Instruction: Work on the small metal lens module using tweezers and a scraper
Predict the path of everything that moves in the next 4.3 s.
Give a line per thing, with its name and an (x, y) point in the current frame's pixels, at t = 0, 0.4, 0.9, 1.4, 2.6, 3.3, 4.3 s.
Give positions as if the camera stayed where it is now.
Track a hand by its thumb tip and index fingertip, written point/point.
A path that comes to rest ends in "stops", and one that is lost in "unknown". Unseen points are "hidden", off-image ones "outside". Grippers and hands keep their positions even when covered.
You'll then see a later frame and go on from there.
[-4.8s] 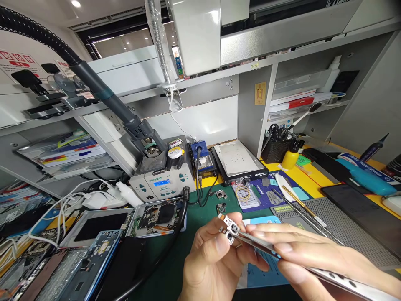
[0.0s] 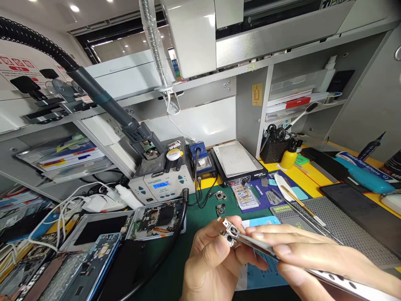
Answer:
metal tweezers: (304, 269) (301, 270) (294, 267) (283, 265) (298, 264) (299, 247) (299, 247)
left hand: (230, 240)/(242, 225) (228, 236)/(241, 224) (225, 231)/(240, 226) (219, 229)/(238, 223) (222, 232)/(241, 224) (219, 230)/(238, 220) (222, 230)/(238, 219)
right hand: (271, 257)/(272, 255) (271, 259)/(271, 263) (270, 264)/(259, 263) (268, 262)/(252, 260) (268, 254)/(258, 249) (260, 238)/(257, 234) (265, 237)/(259, 233)

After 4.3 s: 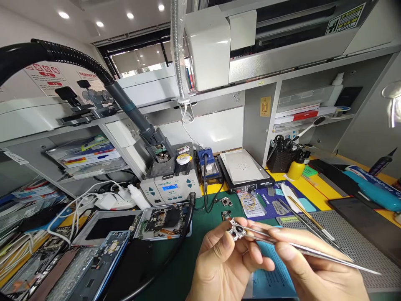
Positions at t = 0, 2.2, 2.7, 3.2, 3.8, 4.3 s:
small metal lens module: (237, 230) (240, 235) (241, 236) (238, 232) (227, 223) (235, 258)
metal tweezers: (305, 250) hidden hidden (326, 268) (281, 217) (268, 229)
left hand: (233, 231)/(248, 222) (245, 247)/(245, 224) (249, 249)/(244, 224) (245, 245)/(238, 220) (233, 230)/(223, 212) (231, 274)/(227, 243)

